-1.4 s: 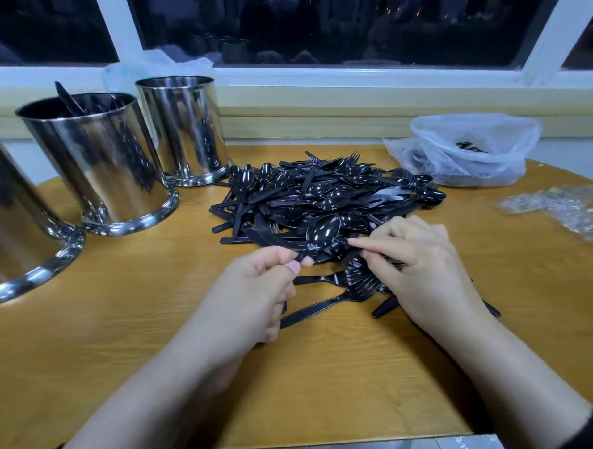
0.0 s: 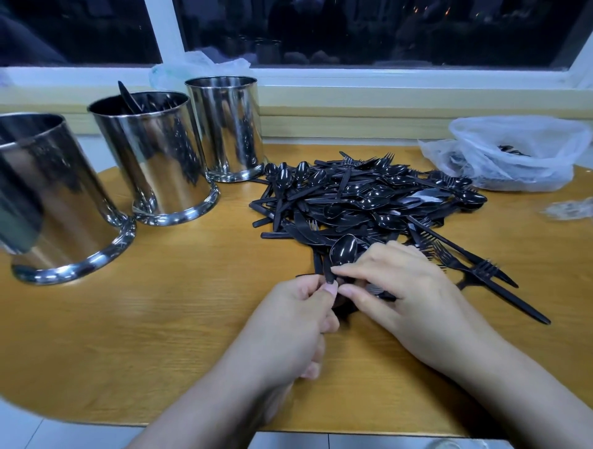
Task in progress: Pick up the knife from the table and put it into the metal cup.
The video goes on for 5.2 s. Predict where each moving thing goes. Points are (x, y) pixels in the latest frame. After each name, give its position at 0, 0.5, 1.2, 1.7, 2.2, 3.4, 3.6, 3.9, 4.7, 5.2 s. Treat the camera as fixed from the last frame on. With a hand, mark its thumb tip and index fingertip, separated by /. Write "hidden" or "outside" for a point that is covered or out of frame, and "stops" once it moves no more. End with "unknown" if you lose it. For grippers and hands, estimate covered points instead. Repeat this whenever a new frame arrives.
bunch of black plastic spoons: (338, 265) (332, 261) (347, 232) (315, 188) (299, 183) (250, 182) (253, 181) (248, 174) (239, 187) (241, 185)
black plastic spoon: (357, 276) (357, 261) (379, 230) hidden hidden hidden hidden hidden hidden hidden
black plastic spoon: hidden hidden hidden (390, 221) (428, 181) hidden hidden hidden hidden hidden
black plastic spoon: hidden hidden hidden hidden hidden (338, 241) (340, 239) (352, 180) hidden hidden
left hand: (332, 278)/(341, 308) (325, 276)/(336, 306) (345, 248)/(356, 264) (303, 195)/(324, 213) (293, 194)/(313, 205) (252, 193)/(266, 207) (253, 193)/(268, 205) (251, 189)/(269, 202) (251, 198)/(263, 210) (254, 194)/(266, 211)
right hand: (344, 286)/(332, 266) (373, 234)/(358, 232) (420, 195)/(403, 223) (387, 219)/(400, 212) (443, 173)/(439, 184) (336, 251)/(357, 250) (348, 237)/(359, 240) (371, 164)/(363, 165) (313, 225)/(299, 212) (310, 213)/(304, 214)

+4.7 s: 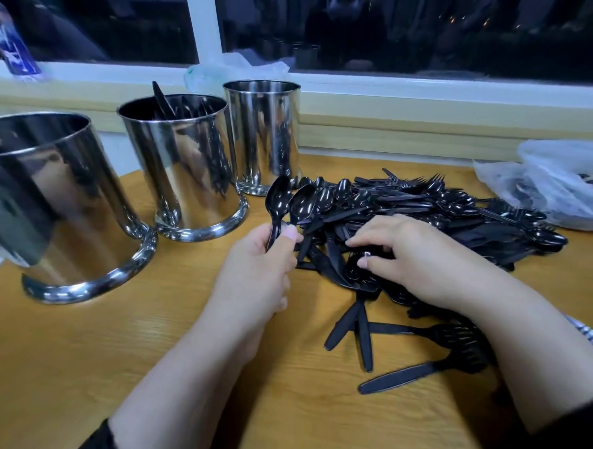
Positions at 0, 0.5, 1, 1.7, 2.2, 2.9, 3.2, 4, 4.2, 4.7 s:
bunch of black plastic spoons: (277, 211) (280, 210) (316, 195) (312, 206) (316, 205) (335, 214) (324, 217) (299, 210) (281, 210) (326, 232)
black plastic spoon: (359, 264) (360, 255) (353, 229) hidden hidden hidden hidden hidden hidden hidden
black plastic spoon: hidden hidden hidden (396, 221) (417, 198) (365, 213) (347, 220) hidden hidden hidden
black plastic spoon: hidden hidden hidden hidden hidden hidden (408, 242) (407, 179) (365, 254) (341, 229)
left hand: (290, 225)/(302, 240) (294, 222)/(306, 242) (321, 218)/(341, 237) (314, 219)/(330, 240) (320, 220)/(335, 240) (344, 228)/(361, 243) (345, 238)/(342, 262) (309, 223)/(321, 237) (295, 222)/(306, 238) (329, 244)/(344, 266)
right hand: (357, 259)/(340, 241) (357, 247)/(350, 248) (370, 198)/(378, 205) (405, 213)/(417, 209) (446, 188)/(445, 192) (401, 191)/(404, 204) (410, 244)/(424, 242) (448, 177)/(432, 174) (399, 224)/(403, 223) (348, 224)/(357, 213)

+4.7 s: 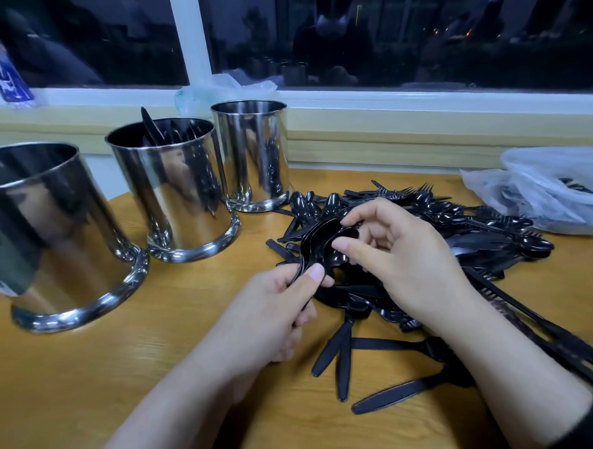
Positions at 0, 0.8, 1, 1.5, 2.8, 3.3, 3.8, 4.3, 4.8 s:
bunch of black plastic spoons: (314, 250) (275, 232) (279, 233) (259, 224) (159, 206) outside (42, 136) (215, 24) (255, 103)
black plastic spoon: hidden (350, 209) (344, 216) (345, 196) hidden hidden hidden hidden hidden
left hand: (317, 262)/(333, 283) (286, 246)/(296, 260) (290, 247)/(299, 262) (268, 235)/(280, 251) (149, 230)/(178, 245) outside outside (85, 175)/(97, 173) (177, 173)/(192, 159)
right hand: (335, 241)/(344, 230) (355, 203)/(357, 193) (344, 207)/(354, 202) (376, 148)/(366, 153) (109, 182)/(90, 174) outside outside outside (251, 97)/(255, 82)

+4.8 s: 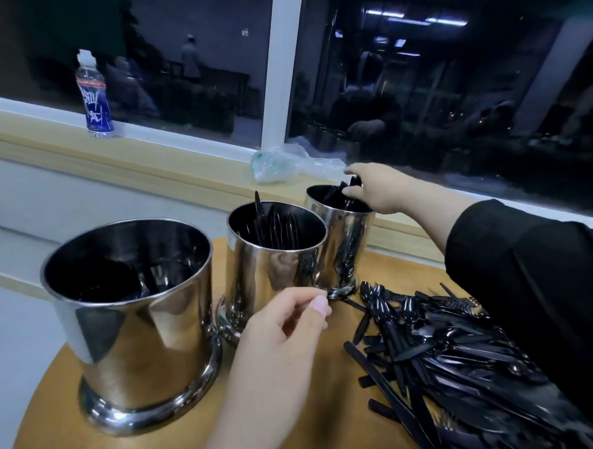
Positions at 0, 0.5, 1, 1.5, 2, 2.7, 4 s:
bunch of black plastic spoons: (343, 192) (353, 198) stops
bunch of black plastic spoons: hidden hidden (385, 302) (408, 326) (432, 354) (388, 356) (337, 330)
black plastic spoon: hidden hidden hidden hidden (368, 337) (368, 337) (395, 296)
left hand: (322, 298)/(338, 286) (376, 341)/(392, 352) (373, 338)/(384, 355) (377, 338)/(390, 358) (435, 382)/(430, 368) (388, 364)/(387, 382) (339, 336)/(359, 349)
right hand: (346, 189)/(347, 173) (430, 285)/(421, 288) (367, 309)/(394, 315) (399, 324)/(398, 317) (432, 322)/(433, 321) (420, 340)/(399, 322) (386, 299)/(389, 308)

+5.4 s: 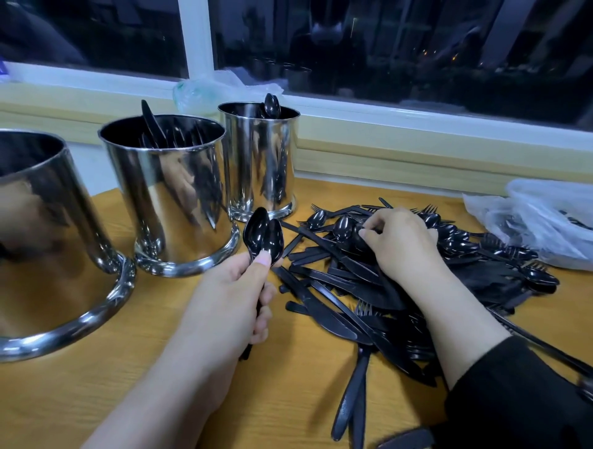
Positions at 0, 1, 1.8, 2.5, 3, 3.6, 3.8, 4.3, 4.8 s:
bunch of black plastic spoons: (258, 246) (259, 241) (254, 241) (245, 240) (241, 236) (244, 244) (245, 243) (245, 242) (256, 243)
black plastic spoon: (341, 236) (336, 244) (338, 218) (278, 262) (258, 244) hidden hidden hidden hidden
black plastic spoon: (304, 232) (304, 232) (304, 232) (304, 232) (304, 232) (304, 232) (299, 230) (301, 219) (313, 275)
left hand: (264, 250)/(281, 266) (262, 249)/(275, 269) (261, 248)/(279, 261) (257, 248)/(277, 266) (254, 235)/(280, 248) (259, 245)/(275, 269) (260, 244)/(276, 267) (257, 243)/(274, 263) (276, 250)/(293, 266)
right hand: (362, 227)/(363, 234) (343, 223)/(349, 214) (356, 176)/(356, 181) (271, 208)/(272, 208) (255, 222)/(259, 229) (309, 206)/(321, 194) (310, 215)/(320, 211) (330, 181)/(321, 180) (330, 207)/(322, 199)

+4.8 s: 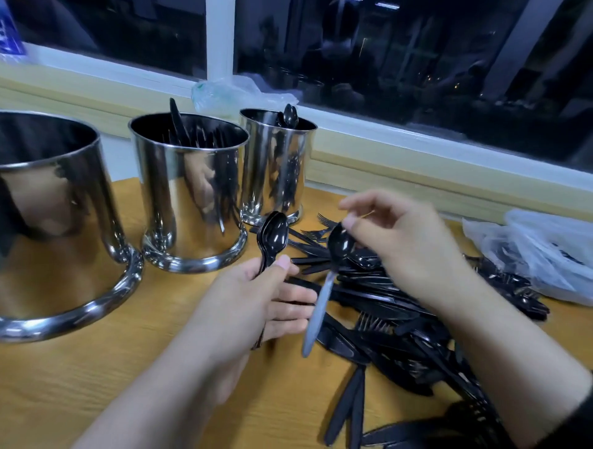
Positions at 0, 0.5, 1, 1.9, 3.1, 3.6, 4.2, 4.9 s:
bunch of black plastic spoons: (271, 246) (290, 254) (290, 257) (297, 258) (281, 244) (266, 226) (298, 52) (273, 119)
black plastic spoon: (329, 282) (293, 279) hidden hidden hidden hidden hidden hidden
black plastic spoon: hidden hidden (356, 260) (355, 268) (297, 242) hidden hidden hidden
left hand: (289, 255)/(303, 272) (306, 252)/(320, 281) (306, 263)/(309, 292) (314, 270)/(320, 294) (297, 244)/(315, 277) (289, 244)/(298, 272) (255, 203)/(273, 201) (301, 228)/(317, 233)
right hand: (344, 219)/(338, 210) (302, 229)/(298, 220) (366, 250)/(351, 241) (361, 251)/(350, 241) (295, 234)/(306, 233) (268, 214)/(268, 218) (331, 18)/(323, 5) (371, 155)/(363, 156)

